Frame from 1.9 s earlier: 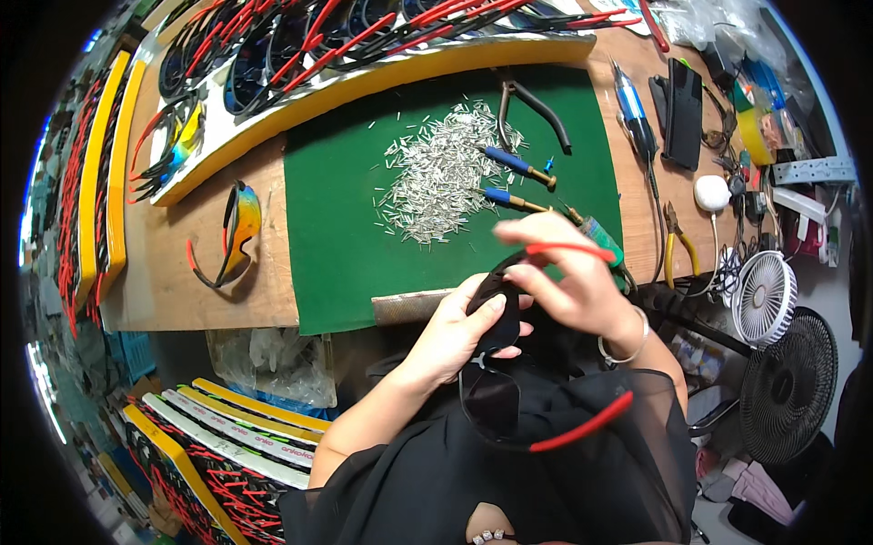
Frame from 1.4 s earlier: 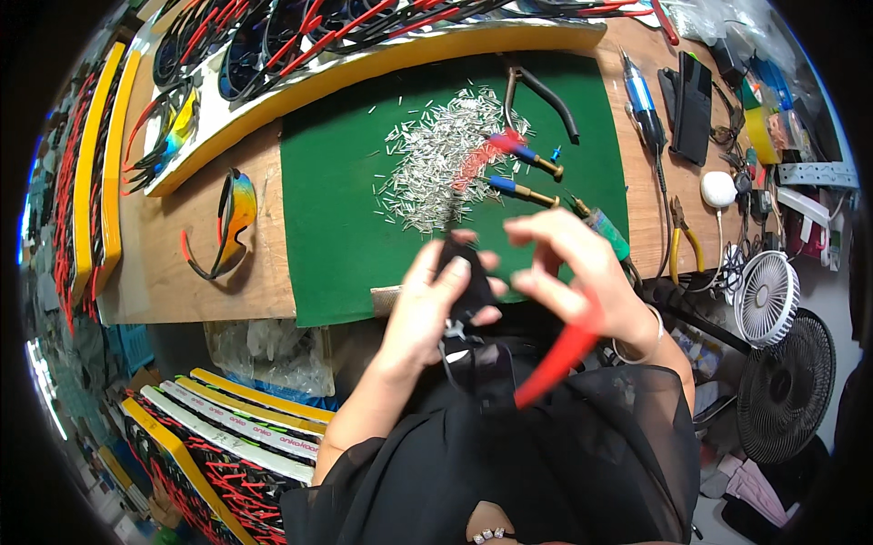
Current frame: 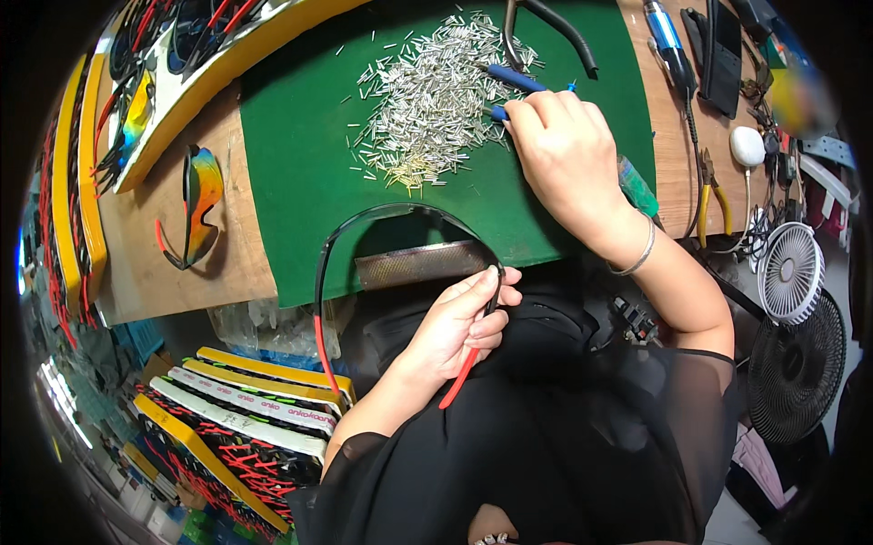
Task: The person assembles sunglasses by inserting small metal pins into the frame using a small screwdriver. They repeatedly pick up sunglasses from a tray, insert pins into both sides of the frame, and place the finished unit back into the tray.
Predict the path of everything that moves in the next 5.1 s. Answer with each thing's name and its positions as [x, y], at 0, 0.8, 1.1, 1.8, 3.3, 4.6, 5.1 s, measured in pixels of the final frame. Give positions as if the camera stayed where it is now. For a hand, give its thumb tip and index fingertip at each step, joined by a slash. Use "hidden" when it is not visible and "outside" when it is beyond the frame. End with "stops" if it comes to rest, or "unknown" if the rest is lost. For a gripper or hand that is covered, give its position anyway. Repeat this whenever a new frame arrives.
black sunglasses with red tips and mirrored lens: [406, 225] [418, 230] [421, 233] [429, 242] [371, 222] [416, 263] [403, 276]
small blue-handled screwdriver: [505, 113] [543, 277] [545, 277] [531, 271] [542, 199] [522, 146] [522, 146]
left hand: [485, 268]/[510, 272] [491, 267]/[515, 284] [491, 267]/[515, 283] [490, 260]/[517, 282] [464, 258]/[487, 258] [414, 212]/[418, 191] [411, 232]/[411, 199]
right hand: [523, 130]/[524, 125] [548, 289]/[552, 274] [550, 288]/[553, 274] [538, 287]/[555, 281] [565, 216]/[549, 188] [477, 230]/[478, 212] [446, 139]/[438, 132]

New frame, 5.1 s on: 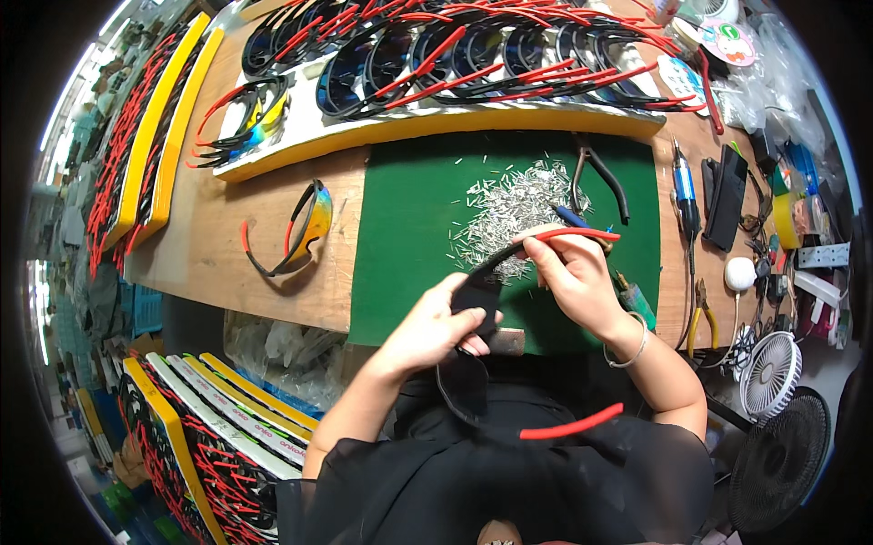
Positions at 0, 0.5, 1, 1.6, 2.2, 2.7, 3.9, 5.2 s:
black sunglasses with red tips and mirrored lens: [468, 341] [345, 219] [347, 208] stops
black sunglasses with red tips and mirrored lens: [310, 228] [310, 228] [298, 223] [475, 327] [561, 276] [459, 278] [473, 314] [491, 316]
small blue-handled screwdriver: [542, 277] [542, 277] [542, 277] [542, 277] [542, 277] [542, 277] [563, 350] [567, 353]
left hand: [481, 311]/[483, 288] [337, 197]/[320, 185] [294, 270]/[288, 259] [466, 349]/[485, 341] [501, 335]/[507, 315] [516, 328]/[532, 341] [521, 326]/[528, 347] [532, 365]/[546, 367]
right hand: [527, 253]/[521, 246] [531, 297]/[528, 286] [537, 324]/[532, 312] [608, 364]/[579, 337] [548, 393]/[549, 381] [564, 373]/[560, 353] [565, 361]/[568, 352] [565, 364]/[570, 353]

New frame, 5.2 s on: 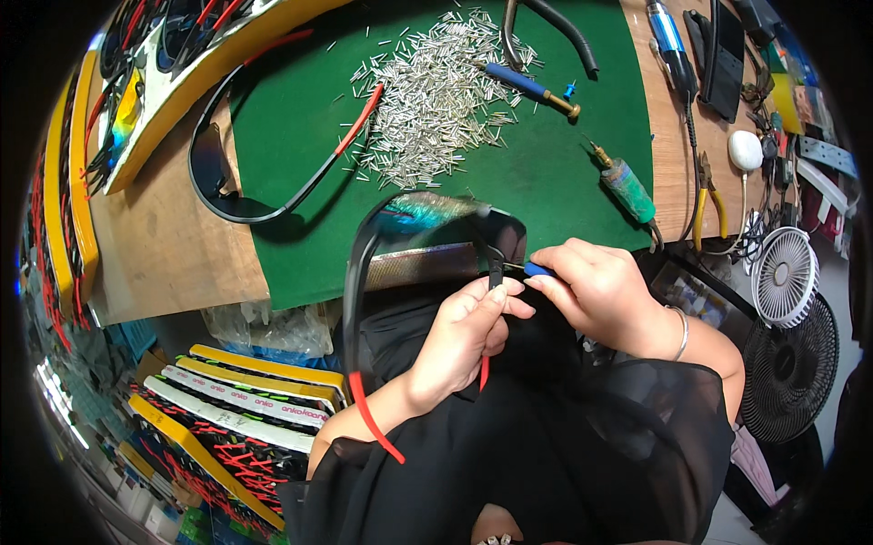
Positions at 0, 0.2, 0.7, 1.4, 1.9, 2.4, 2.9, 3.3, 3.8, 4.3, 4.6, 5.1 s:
black sunglasses with red tips and mirrored lens: [209, 163] [209, 163] [209, 163] [209, 163] [209, 163] [209, 163] [209, 163] [209, 163] [209, 163] [209, 163] [209, 163] [179, 208]
black sunglasses with red tips and mirrored lens: [430, 229] [422, 240] [418, 267] [423, 262] [429, 263] [487, 211] [456, 257] [524, 153] [475, 288] [436, 292] [189, 259] [157, 225]
small blue-handled screwdriver: [537, 271] [526, 263] [517, 256] [503, 255] [510, 258] [546, 188] [514, 190] [547, 176] [594, 157] [544, 158] [527, 207] [529, 209]
left hand: [498, 284]/[518, 281] [489, 273]/[514, 284] [489, 268]/[503, 300] [491, 264]/[502, 298] [495, 266]/[505, 298] [498, 251]/[515, 261] [497, 249]/[507, 254] [465, 225]/[439, 166] [479, 235]/[480, 205] [428, 252]/[426, 209] [185, 222]/[192, 210] [178, 182]/[167, 165]
right hand: [540, 280]/[544, 264] [530, 277]/[535, 261] [531, 282]/[540, 268] [537, 282]/[532, 268] [525, 279]/[544, 264] [528, 224]/[527, 181] [497, 205]/[488, 184] [498, 224]/[481, 221] [536, 194]/[528, 155] [507, 192]/[500, 163] [506, 215]/[504, 200] [515, 216]/[514, 201]

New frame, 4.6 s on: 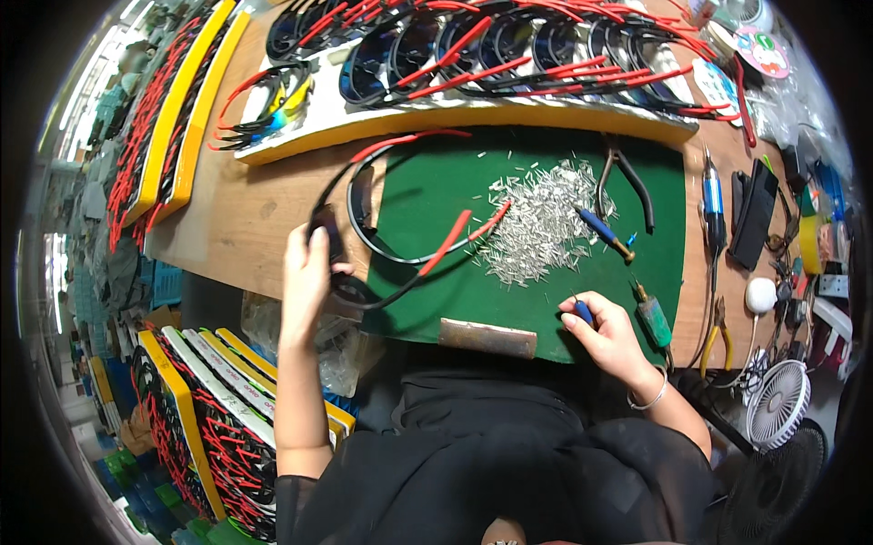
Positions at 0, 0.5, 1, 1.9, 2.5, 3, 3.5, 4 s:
black sunglasses with red tips and mirrored lens: [363, 204] [330, 214] [319, 67] [332, 77] stops
black sunglasses with red tips and mirrored lens: [331, 256] [318, 216] [308, 70] [319, 82] stops
small blue-handled screwdriver: [584, 313] [586, 318] [593, 325] [590, 321] [590, 321] [587, 317] [585, 319] [618, 294]
black sunglasses with red tips and mirrored lens: hidden hidden hidden hidden [291, 92] [225, 76] [330, 215] [513, 354]
black sunglasses with red tips and mirrored lens: hidden hidden hidden hidden [283, 92] [219, 89] [317, 235] [335, 226]
left hand: [320, 226]/[324, 219] [329, 193]/[319, 172] [330, 61]/[306, 52] [341, 82]/[321, 58] [301, 103]/[288, 91] [228, 124]/[219, 110] [294, 264]/[292, 243] [461, 342]/[474, 343]
right hand: [564, 319]/[565, 309] [570, 321]/[572, 310] [575, 321]/[578, 311] [574, 316]/[577, 306] [573, 315]/[577, 305] [575, 311]/[579, 303] [572, 314]/[575, 306] [601, 301]/[584, 289]

